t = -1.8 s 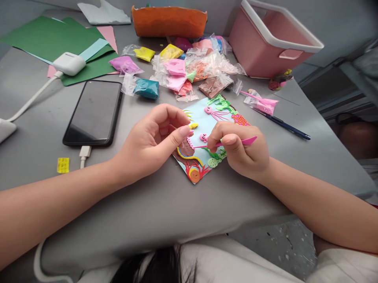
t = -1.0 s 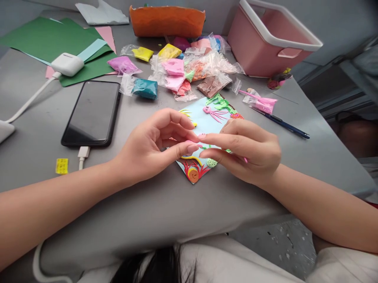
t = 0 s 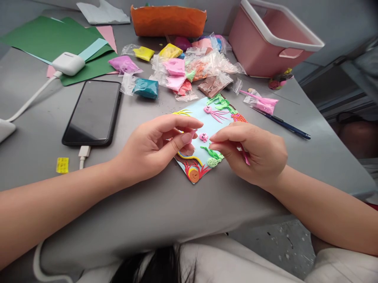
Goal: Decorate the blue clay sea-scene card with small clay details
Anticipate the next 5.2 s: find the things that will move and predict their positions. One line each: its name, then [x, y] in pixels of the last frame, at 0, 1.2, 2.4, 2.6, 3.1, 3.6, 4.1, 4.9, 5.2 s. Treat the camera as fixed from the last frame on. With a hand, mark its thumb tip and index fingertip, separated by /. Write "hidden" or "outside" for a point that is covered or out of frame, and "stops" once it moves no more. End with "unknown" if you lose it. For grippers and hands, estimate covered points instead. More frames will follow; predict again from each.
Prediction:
pink clay sculpting tool: [244, 154] [220, 156] [224, 153] [221, 155] [254, 149] [227, 144] [226, 145] [262, 153] [246, 163]
small lump of pink clay: hidden hidden hidden hidden hidden hidden [186, 130] [191, 142] [196, 147]
left hand: [200, 139]/[203, 132] [192, 132]/[198, 130] [190, 133]/[195, 132] [193, 133]/[192, 128] [195, 131]/[189, 129] [195, 134]/[195, 125] [198, 135]/[195, 128] [202, 145]/[194, 131] [206, 151]/[192, 138]
right hand: [210, 144]/[209, 150] [197, 153]/[200, 154] [213, 145]/[196, 150] [214, 147]/[200, 154] [260, 136]/[226, 150] [234, 130]/[225, 155] [227, 130]/[225, 155] [231, 144]/[221, 149] [199, 150]/[192, 148]

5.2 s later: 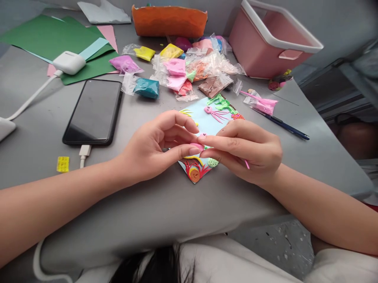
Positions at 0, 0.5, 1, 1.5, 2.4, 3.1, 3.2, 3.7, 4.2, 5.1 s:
pink clay sculpting tool: [246, 163] [249, 159] [249, 161] [248, 152] [246, 149] [228, 159] [227, 159] [223, 157] [225, 159] [226, 146]
left hand: [207, 151]/[193, 137] [201, 149]/[196, 142] [201, 148]/[202, 142] [197, 135]/[200, 132] [202, 127]/[197, 130] [200, 128]/[196, 132] [200, 128]/[196, 131] [202, 129]/[197, 132] [201, 129]/[198, 131] [196, 128]/[198, 133]
right hand: [200, 149]/[193, 148] [210, 142]/[203, 146] [212, 143]/[206, 147] [212, 135]/[208, 140] [206, 142]/[210, 146] [204, 150]/[194, 156] [208, 146]/[192, 155] [207, 146]/[186, 153] [216, 144]/[190, 154] [233, 135]/[217, 155]

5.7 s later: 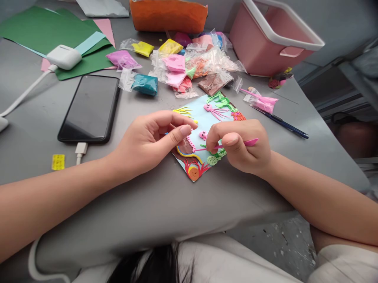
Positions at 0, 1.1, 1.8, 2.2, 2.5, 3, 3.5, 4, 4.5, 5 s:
pink clay sculpting tool: [222, 146] [246, 159] [245, 148] [251, 147] [251, 141] [245, 145] [233, 153] [229, 150] [247, 132] [255, 180]
tiny pink clay ball: hidden hidden [199, 127] [206, 129] hidden hidden hidden hidden hidden hidden
left hand: [196, 127]/[197, 132] [208, 141]/[195, 131] [206, 136]/[194, 132] [198, 134]/[202, 131] [186, 128]/[202, 122] [195, 132]/[196, 133] [189, 124]/[198, 123] [187, 122]/[193, 124] [194, 129]/[194, 123] [197, 127]/[195, 126]
right hand: [226, 136]/[217, 156] [198, 145]/[196, 148] [202, 144]/[197, 135] [209, 134]/[199, 133] [207, 134]/[202, 136] [205, 138]/[204, 142] [202, 144]/[206, 145] [210, 138]/[198, 151] [207, 127]/[202, 133] [215, 173]/[217, 172]

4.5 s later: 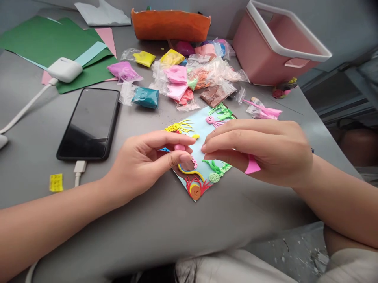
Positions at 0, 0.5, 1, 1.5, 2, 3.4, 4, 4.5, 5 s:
pink clay sculpting tool: [252, 164] [259, 210] [245, 215] [286, 196] [262, 197] [236, 180] stops
small lump of pink clay: [180, 148] [179, 148] [179, 148] [179, 149] [179, 149] [180, 152] [184, 157] stops
tiny pink clay ball: hidden hidden hidden [220, 198] [220, 199] [195, 170] stops
left hand: [196, 153]/[196, 145] [199, 152]/[197, 147] [199, 152]/[197, 147] [201, 152]/[197, 150] [197, 152]/[198, 153] [196, 151]/[182, 146] [195, 157]/[185, 157] [195, 162]/[186, 163] [195, 164]/[187, 165]
right hand: [210, 152]/[204, 160] [217, 196]/[219, 196] [216, 209]/[211, 203] unknown

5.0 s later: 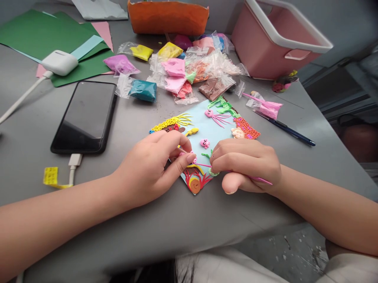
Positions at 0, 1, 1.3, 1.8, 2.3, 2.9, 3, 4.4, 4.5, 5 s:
pink clay sculpting tool: [235, 173] [335, 105] [260, 164] [267, 171] [278, 178] [274, 165] [260, 169] [263, 201] [278, 200] [289, 200]
small lump of pink clay: [182, 152] [185, 166] [186, 154] hidden hidden hidden hidden hidden hidden hidden
left hand: [193, 155]/[185, 158] [192, 169]/[193, 158] [205, 160]/[183, 153] [208, 177]/[193, 139] [209, 162]/[194, 145] [193, 144]/[187, 142] [191, 143]/[183, 140] [211, 171]/[192, 144] [208, 167]/[192, 143] [211, 162]/[190, 141]
right hand: [220, 197]/[217, 179] [309, 73]/[237, 105] [200, 154]/[185, 150] [201, 161]/[198, 165] [204, 165]/[194, 172] [209, 153]/[209, 159] [206, 156]/[202, 165] [202, 167]/[192, 171] [213, 192]/[200, 164] unknown

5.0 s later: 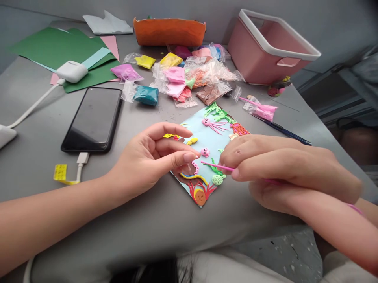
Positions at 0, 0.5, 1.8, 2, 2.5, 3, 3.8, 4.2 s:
pink clay sculpting tool: [272, 181] [253, 172] [231, 159] [231, 160] [241, 165] [266, 165] [251, 182] [272, 152]
small lump of pink clay: hidden hidden [178, 145] [177, 149] [182, 150] [187, 152] [192, 154] hidden
left hand: [208, 156]/[189, 139] [208, 160]/[192, 141] [185, 148]/[190, 144] [185, 152]/[192, 150] [185, 164]/[198, 161] [192, 154]/[187, 130] [196, 156]/[184, 130] [192, 151]/[183, 137]

